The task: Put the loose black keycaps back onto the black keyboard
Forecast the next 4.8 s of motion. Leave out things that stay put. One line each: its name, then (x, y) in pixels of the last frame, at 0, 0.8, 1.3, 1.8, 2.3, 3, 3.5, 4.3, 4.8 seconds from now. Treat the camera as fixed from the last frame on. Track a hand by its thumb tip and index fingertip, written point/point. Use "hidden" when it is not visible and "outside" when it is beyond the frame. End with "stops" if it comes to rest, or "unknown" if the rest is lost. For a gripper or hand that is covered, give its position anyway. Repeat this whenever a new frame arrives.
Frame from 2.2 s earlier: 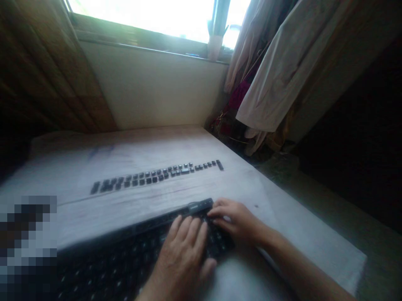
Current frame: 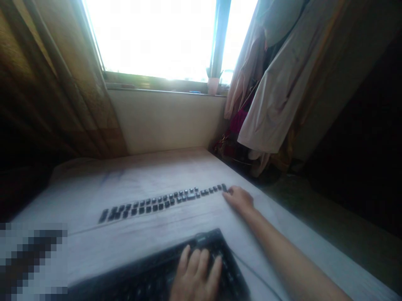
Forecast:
long black keycap: (225, 190) (235, 254) (232, 259) (232, 257) (229, 254) stops
left hand: (216, 280)/(219, 258) outside/(222, 258) (233, 300)/(225, 262) (234, 300)/(230, 261) (234, 300)/(226, 259) (234, 300)/(226, 259) stops
right hand: (224, 192)/(228, 193) (236, 254)/(238, 260) (233, 264)/(238, 267) (237, 263)/(238, 261) (235, 257)/(223, 248) (235, 263)/(225, 252) (235, 265)/(223, 249) (234, 265)/(223, 248) (233, 262)/(229, 252)

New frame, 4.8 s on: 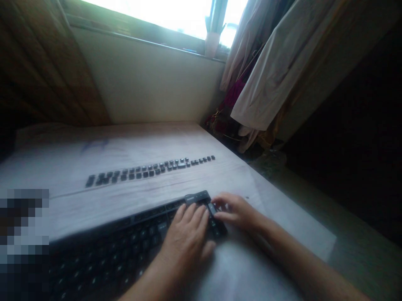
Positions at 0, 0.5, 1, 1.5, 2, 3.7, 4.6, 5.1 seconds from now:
small black keycap: (89, 183) (89, 183) (89, 183) (89, 183) (89, 183) hidden (85, 238) (87, 239)
left hand: (213, 240)/(210, 212) (214, 240)/(214, 215) (215, 239)/(215, 215) (215, 240)/(215, 217) (204, 246)/(204, 213) unknown
right hand: (215, 214)/(213, 207) (218, 215)/(212, 207) (218, 215)/(210, 207) (215, 215)/(207, 207) (213, 197)/(209, 197) (167, 194)/(164, 194) (106, 234)/(97, 234) (112, 233)/(106, 232)

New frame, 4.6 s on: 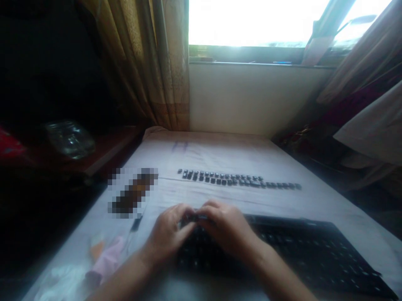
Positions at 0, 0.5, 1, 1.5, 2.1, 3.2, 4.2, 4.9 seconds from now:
small black keycap: (192, 217) (191, 217) (186, 225) (185, 226) (184, 226) (186, 226) stops
left hand: (191, 222)/(194, 219) (183, 217)/(191, 207) (178, 216)/(186, 212) (182, 232)/(188, 216) (182, 230)/(188, 216) (183, 230)/(187, 216) (182, 230)/(188, 217) (180, 215)/(186, 214)
right hand: (200, 220)/(193, 216) (202, 221)/(196, 218) (192, 232)/(186, 230) (190, 231)/(189, 234) (189, 230)/(183, 230) (191, 230)/(185, 229) (193, 226)/(189, 230) (196, 206)/(193, 209)

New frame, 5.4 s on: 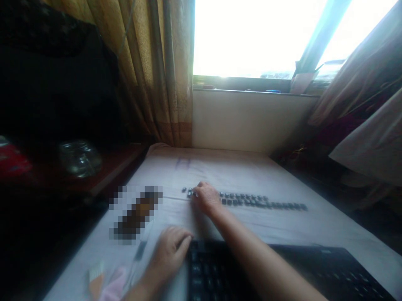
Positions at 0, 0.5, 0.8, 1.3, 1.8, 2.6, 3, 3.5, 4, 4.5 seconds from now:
small black keycap: (191, 195) (192, 193) (211, 242) (203, 253) (204, 255) (204, 257) (204, 257) (203, 256) hidden hidden
black keyboard: (276, 278) (276, 278) (276, 278) (276, 278) (276, 278) (276, 278) (276, 278) (276, 278) (276, 278) (270, 286)
left hand: (189, 237)/(193, 241) (189, 237)/(193, 241) (190, 239)/(194, 240) (187, 255)/(202, 255) (189, 258)/(203, 258) (193, 259)/(204, 262) (196, 260)/(205, 263) (182, 242)/(192, 238) (188, 242)/(191, 245) (188, 238)/(189, 248)
right hand: (194, 196)/(193, 196) (192, 196)/(191, 195) (212, 246)/(209, 241) (208, 259)/(205, 256) (208, 262)/(205, 260) (207, 253)/(206, 258) (208, 255)/(206, 260) (224, 237)/(221, 238) (227, 248)/(225, 252) (200, 199)/(197, 200)

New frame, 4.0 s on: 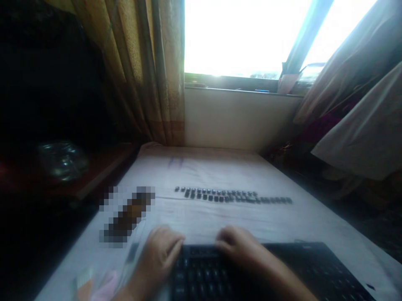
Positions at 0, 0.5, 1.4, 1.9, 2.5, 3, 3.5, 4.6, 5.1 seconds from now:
small black keycap: (187, 195) (187, 195) (189, 208) (195, 257) stops
black keyboard: (259, 275) (255, 278) (255, 286) (259, 281) stops
left hand: (180, 241)/(184, 244) (181, 238)/(181, 247) (181, 238)/(182, 245) (188, 254)/(190, 236) (190, 260)/(193, 232) stops
right hand: (218, 244)/(217, 249) (192, 198)/(190, 199) (191, 211)/(189, 207) (200, 264)/(195, 257) (199, 265)/(194, 258) (199, 266)/(193, 259) (200, 258)/(199, 262) (200, 261)/(198, 261) (201, 262)/(198, 260)

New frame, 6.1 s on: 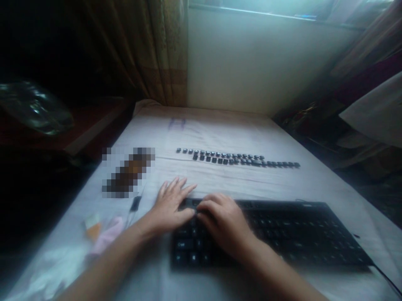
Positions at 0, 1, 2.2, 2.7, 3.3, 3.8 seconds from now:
small black keycap: (195, 156) (195, 156) (195, 156) (194, 157) (207, 206) (203, 211)
left hand: (189, 211)/(195, 187) (188, 211)/(195, 187) (185, 194)/(189, 187) (184, 194)/(190, 189) (185, 194)/(190, 194) (192, 208)/(195, 194)
right hand: (201, 213)/(198, 212) (201, 210)/(200, 214) (201, 158)/(197, 158) (197, 157)/(195, 157) (212, 212)/(208, 209) (209, 216)/(206, 215)

